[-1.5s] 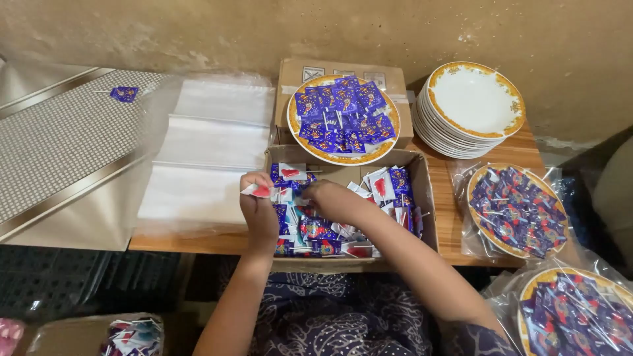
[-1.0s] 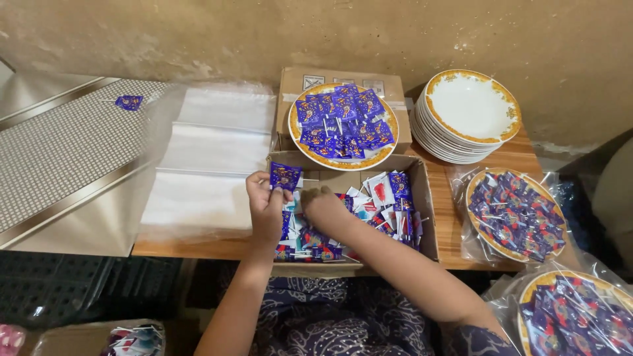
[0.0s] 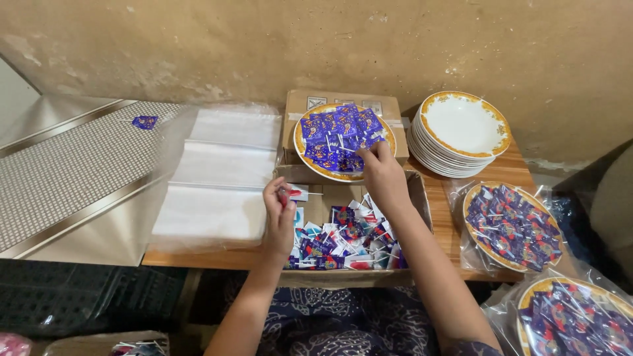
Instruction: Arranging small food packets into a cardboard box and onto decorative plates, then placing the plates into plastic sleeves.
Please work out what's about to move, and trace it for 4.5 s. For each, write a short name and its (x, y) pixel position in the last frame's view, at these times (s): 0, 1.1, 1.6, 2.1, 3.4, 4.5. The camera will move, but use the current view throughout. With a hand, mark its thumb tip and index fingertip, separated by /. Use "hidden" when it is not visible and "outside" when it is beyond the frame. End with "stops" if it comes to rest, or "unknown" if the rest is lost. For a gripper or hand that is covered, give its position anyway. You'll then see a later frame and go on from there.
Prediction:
purple lollipop packet: (283, 196) (330, 155) (335, 155) (338, 157) hidden hidden
left hand: (292, 200)/(282, 183) (328, 158)/(337, 154) (333, 157)/(334, 156) (333, 163)/(337, 150) (314, 214)/(321, 210) (279, 201)/(291, 195)
right hand: (368, 162)/(360, 155) (372, 153)/(363, 147) (371, 154)/(362, 146) (359, 161)/(355, 159) (342, 170)/(349, 156) (320, 262)/(316, 242)

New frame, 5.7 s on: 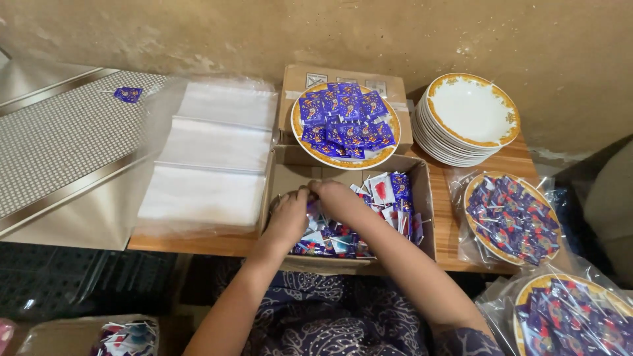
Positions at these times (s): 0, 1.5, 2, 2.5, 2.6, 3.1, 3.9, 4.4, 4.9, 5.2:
purple lollipop packet: hidden (301, 185) (309, 189) (344, 167) (346, 167) (333, 157) (339, 148) stops
left hand: (303, 214)/(308, 193) (302, 190)/(299, 178) (312, 191)/(311, 183) (337, 175)/(341, 172) (337, 173)/(342, 170) (335, 166)/(337, 142) (350, 164)/(347, 162) (356, 172)/(342, 151) (311, 172)/(314, 163) (311, 173)/(318, 167)
right hand: (319, 204)/(311, 193) (388, 166)/(381, 159) (369, 167)/(373, 153) (377, 167)/(379, 164) (378, 168)/(379, 165) (377, 167)/(377, 166) (374, 172)/(373, 163) (354, 180)/(357, 158) (405, 180)/(401, 178) (389, 199)/(402, 176)

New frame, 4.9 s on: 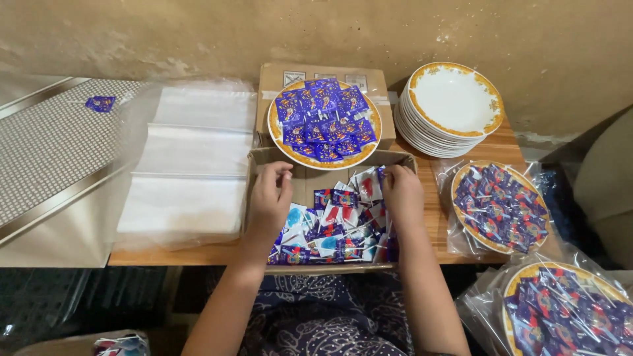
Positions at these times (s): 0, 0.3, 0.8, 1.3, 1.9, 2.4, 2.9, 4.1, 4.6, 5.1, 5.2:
purple lollipop packet: (382, 176) (376, 181) (354, 190) (320, 157) (320, 151) (318, 151) (318, 151) hidden hidden hidden hidden
purple lollipop packet: hidden hidden hidden hidden hidden (360, 193) (352, 202) (372, 145) (357, 151) (351, 148) (347, 150)
left hand: (287, 177)/(290, 167) (287, 178)/(294, 171) (279, 175)/(285, 168) (280, 176)/(286, 166) (283, 177)/(288, 169) (306, 204)/(315, 204) (329, 233)/(344, 217) (326, 205)/(325, 196) (315, 202)/(325, 184) (316, 204)/(321, 177) (318, 204)/(318, 179)
right hand: (388, 176)/(384, 174) (374, 196)/(387, 172) (349, 193)/(346, 173) (319, 167)/(323, 173) (312, 169)/(309, 154) (366, 209)/(370, 184) (355, 207)/(349, 192) (387, 154)/(383, 147) (376, 158)/(367, 156) (370, 147)/(362, 145) (361, 156)/(354, 155)

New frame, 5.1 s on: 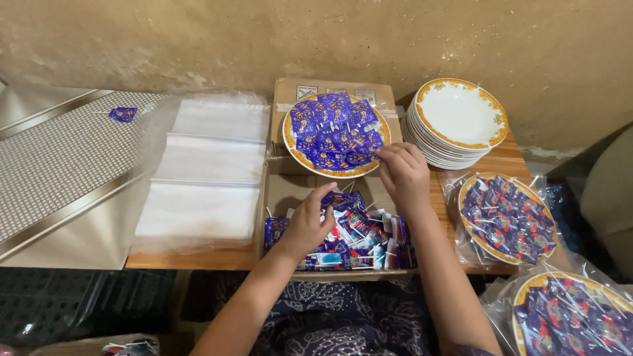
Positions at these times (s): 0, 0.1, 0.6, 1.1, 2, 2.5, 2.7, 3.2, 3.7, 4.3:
purple lollipop packet: (364, 156) (360, 158) (372, 146) (364, 149) (371, 143) (371, 143) hidden hidden hidden hidden
purple lollipop packet: (335, 200) (332, 200) (323, 198) (325, 196) (350, 205) (368, 163) (362, 154) (357, 147) stops
left hand: (329, 209)/(335, 183) (331, 210)/(331, 185) (327, 202)/(313, 198) (325, 202)/(319, 190) (331, 202)/(331, 181) (320, 196)/(325, 181) (318, 195)/(324, 181) (300, 180)/(294, 157) (301, 195)/(304, 189) (315, 210)/(319, 208)
right hand: (381, 156)/(374, 154) (373, 164)/(366, 163) (387, 151)/(381, 150) (367, 159)/(367, 153) (366, 199)/(355, 194) (383, 170)/(378, 166) (375, 160)/(369, 156) (380, 150)/(394, 136) (384, 178)/(376, 175) (342, 216)/(329, 209)

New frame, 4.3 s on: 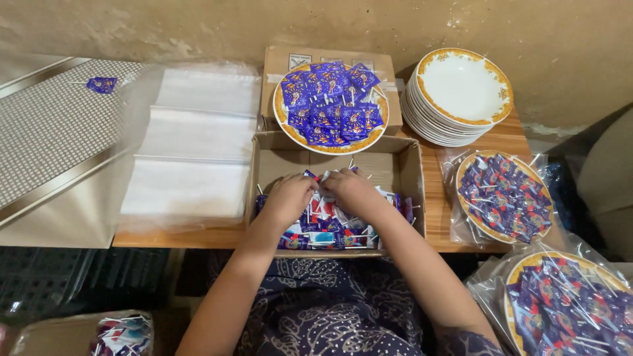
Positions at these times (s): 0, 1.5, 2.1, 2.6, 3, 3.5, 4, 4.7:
purple lollipop packet: hidden (352, 136) (340, 125) (340, 127) (340, 127) (340, 127) (340, 127) hidden
purple lollipop packet: hidden hidden hidden hidden hidden hidden (317, 193) (326, 137)
left hand: (312, 190)/(316, 188) (314, 214)/(321, 207) (313, 210)/(319, 215) (305, 164)/(309, 163) (289, 159)/(308, 169) (309, 195)/(308, 194) (315, 204)/(310, 198) (313, 205)/(311, 202)
right hand: (339, 196)/(326, 188) (364, 141)/(365, 141) (349, 138)/(348, 135) (327, 185)/(321, 174) (339, 192)/(330, 182) (333, 195)/(321, 181) (326, 188)/(326, 186) (342, 141)/(329, 129)

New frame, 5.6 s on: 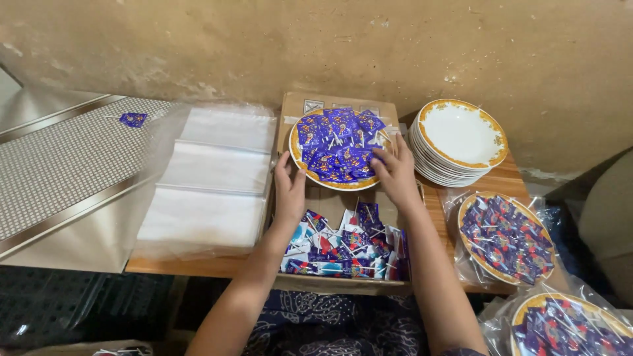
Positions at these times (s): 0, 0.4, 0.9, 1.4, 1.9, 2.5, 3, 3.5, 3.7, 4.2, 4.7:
gold-rimmed plate of purple packets: (339, 149) (342, 148) (342, 149) (342, 150) (341, 146) (350, 170) (354, 163) (350, 150) (343, 150) (336, 148) (327, 127)
clear plastic sleeve: hidden hidden hidden hidden (348, 106) (344, 179) (329, 187) (327, 181) (322, 182) (316, 181) (316, 177)
left hand: (301, 170)/(286, 153) (292, 159)/(284, 142) (297, 166)/(284, 142) (295, 158)/(286, 140) (305, 170)/(287, 146) (300, 172)/(298, 162) (309, 196)/(310, 192) (318, 201)/(317, 200) (312, 202)/(311, 199) (310, 200)/(308, 198) (314, 220)/(309, 214)
right hand: (374, 163)/(375, 151) (386, 154)/(391, 138) (388, 157)/(386, 150) (371, 173)/(373, 167) (368, 174)/(377, 167) (376, 196)/(389, 189) (370, 194)/(389, 188) (359, 179)/(382, 166) (362, 181)/(376, 168) (373, 167)/(373, 162) (347, 153)/(360, 143)

